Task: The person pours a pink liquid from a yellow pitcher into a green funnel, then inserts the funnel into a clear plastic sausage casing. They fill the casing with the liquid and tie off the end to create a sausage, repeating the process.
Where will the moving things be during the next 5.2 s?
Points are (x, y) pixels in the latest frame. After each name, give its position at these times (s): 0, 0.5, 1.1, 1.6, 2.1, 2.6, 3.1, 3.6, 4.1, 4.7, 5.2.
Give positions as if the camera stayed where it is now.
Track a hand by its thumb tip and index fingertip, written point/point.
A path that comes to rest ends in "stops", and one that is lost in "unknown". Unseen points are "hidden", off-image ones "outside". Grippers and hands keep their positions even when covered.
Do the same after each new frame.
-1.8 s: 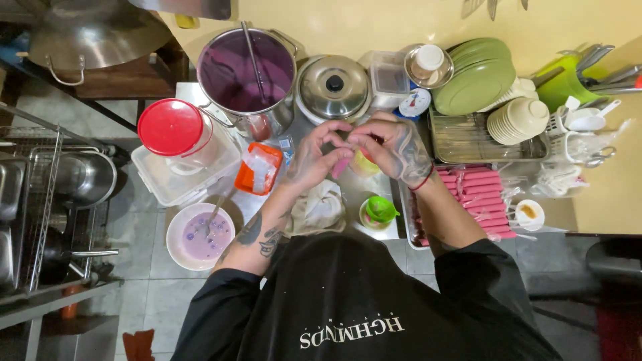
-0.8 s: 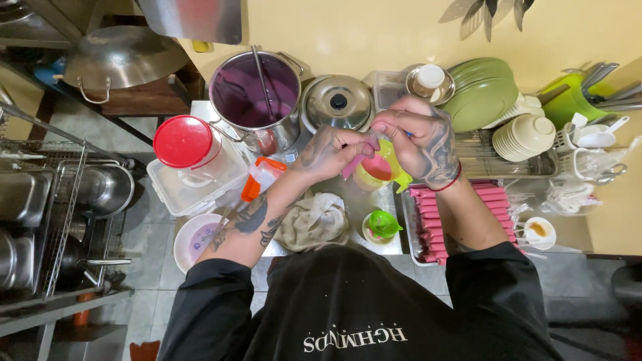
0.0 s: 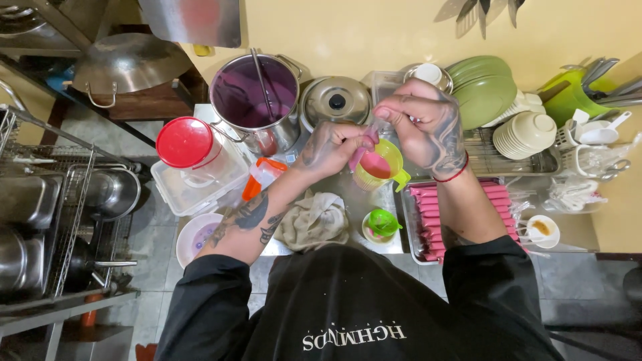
pink filled plastic casing: (359, 154) (374, 132) (376, 138) (378, 111) (380, 137) (378, 126) (375, 128) (361, 129) (364, 156) (370, 152) (445, 145)
left hand: (376, 141)/(379, 146) (381, 121)/(388, 124) (389, 131)/(391, 138) (380, 77)/(383, 67) (394, 105)/(396, 103) (393, 94)/(395, 91) (385, 89)/(389, 81) (379, 99)/(382, 93) (386, 141)/(388, 138) (367, 138)/(367, 147) (443, 101)/(445, 90)
right hand: (375, 106)/(376, 112) (398, 81)/(393, 83) (402, 85)/(400, 87) (357, 137)/(407, 106) (389, 144)/(378, 125) (376, 143)/(382, 129) (387, 134)/(374, 143) (372, 132)/(352, 144) (404, 127)/(395, 132) (424, 155)/(413, 149) (408, 110)/(398, 113)

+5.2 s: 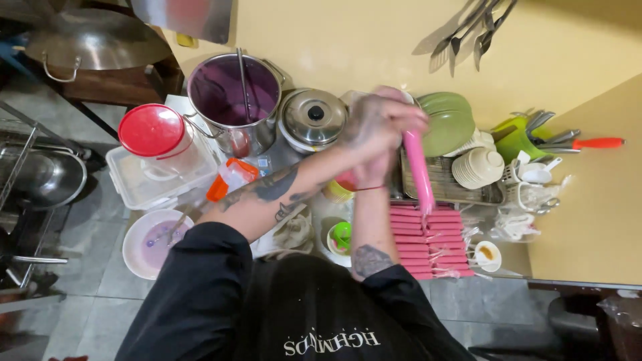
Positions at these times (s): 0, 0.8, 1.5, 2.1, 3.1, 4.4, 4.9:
pink filled plastic casing: (417, 168) (338, 177) (341, 184) (359, 215) (354, 151) (327, 167) (318, 182)
left hand: (419, 128)/(422, 118) (340, 156)/(343, 148) (331, 174)/(361, 178) (345, 217)/(386, 221) (364, 139)/(366, 112) (337, 139)/(338, 143) (347, 172)/(333, 118)
right hand: (387, 132)/(377, 134) (349, 155)/(352, 162) (366, 167)/(373, 171) (393, 212)/(375, 211) (355, 145)/(373, 150) (333, 162)/(344, 166) (341, 164)/(355, 163)

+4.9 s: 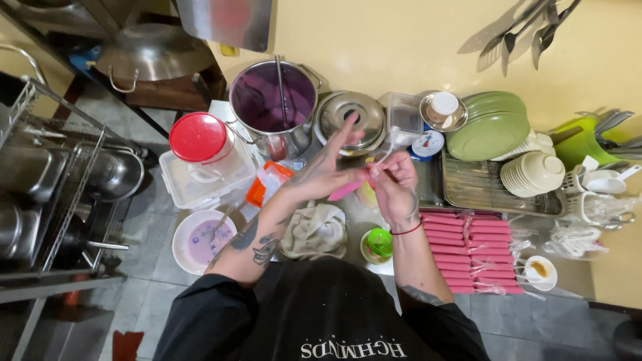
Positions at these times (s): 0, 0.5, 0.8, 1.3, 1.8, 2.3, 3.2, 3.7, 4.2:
pink filled plastic casing: (347, 189) (312, 185) (305, 192) (395, 219) (422, 223) (448, 221) hidden hidden hidden
left hand: (376, 181)/(364, 123) (321, 187)/(316, 175) (323, 187)/(316, 180) (404, 223)/(412, 200) (434, 245)/(435, 239) (440, 240)/(444, 235) (271, 210)/(268, 206) (275, 209)/(269, 209) (276, 197)/(278, 192)
right hand: (372, 169)/(386, 169) (331, 213)/(332, 198) (323, 238)/(320, 230) (334, 239)/(336, 227) (382, 344)/(388, 341) (380, 323)/(384, 320) (342, 261)/(344, 248) (350, 258)/(355, 249) (312, 215)/(309, 216)

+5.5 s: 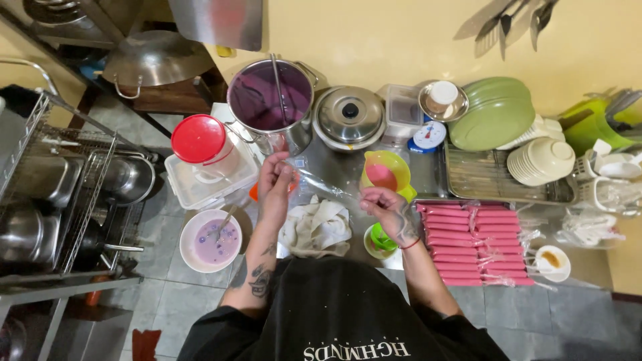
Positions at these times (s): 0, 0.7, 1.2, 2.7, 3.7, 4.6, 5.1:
empty clear plastic casing: (323, 187) (353, 176) (357, 178) (346, 196) (367, 226) (382, 238) (374, 227)
left hand: (289, 168)/(288, 156) (360, 184)/(363, 145) (357, 174)/(355, 169) (336, 193)/(338, 192) (365, 225)/(362, 227) (380, 236)/(373, 241) (371, 221)/(362, 227)
right hand: (357, 204)/(360, 192) (352, 192)/(356, 163) (362, 166)/(366, 161) (353, 199)/(358, 184) (374, 320)/(369, 322) (415, 326)/(403, 331) (347, 323)/(340, 327)

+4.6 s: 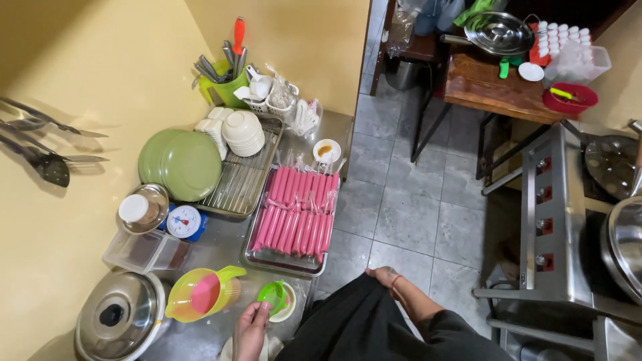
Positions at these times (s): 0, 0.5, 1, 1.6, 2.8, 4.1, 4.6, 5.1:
empty clear plastic casing: (269, 299) (254, 308) (252, 295) (242, 317) (241, 314) (239, 330) (250, 314) (253, 318)
left hand: (266, 302)/(271, 309) (246, 312)/(251, 322) (244, 298)/(249, 303) (241, 325)/(244, 322) (242, 320)/(248, 322) (235, 331)/(244, 335) (250, 321)/(250, 317) (240, 325)/(239, 323)
right hand: (365, 268)/(369, 279) (358, 333)/(362, 340) (321, 242)/(312, 236) (236, 312)/(245, 314) (244, 320)/(228, 306) (233, 322)/(249, 325) (241, 304)/(255, 306) (241, 289)/(225, 266)

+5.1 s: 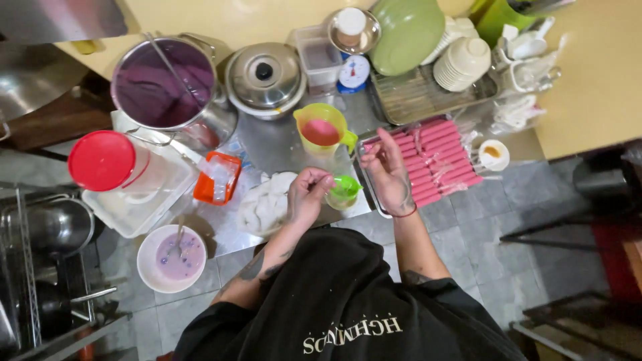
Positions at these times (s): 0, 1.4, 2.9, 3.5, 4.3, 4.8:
empty clear plastic casing: (343, 183) (308, 175) (316, 198) (340, 253) (435, 286) (448, 312)
left hand: (333, 176)/(332, 174) (309, 166)/(306, 164) (310, 193)/(307, 206) (343, 253)/(335, 258) outside outside
right hand: (369, 159)/(376, 132) (314, 173)/(314, 169) (319, 197)/(319, 198) (344, 246)/(347, 249) (433, 274)/(443, 286) (444, 294)/(453, 306)

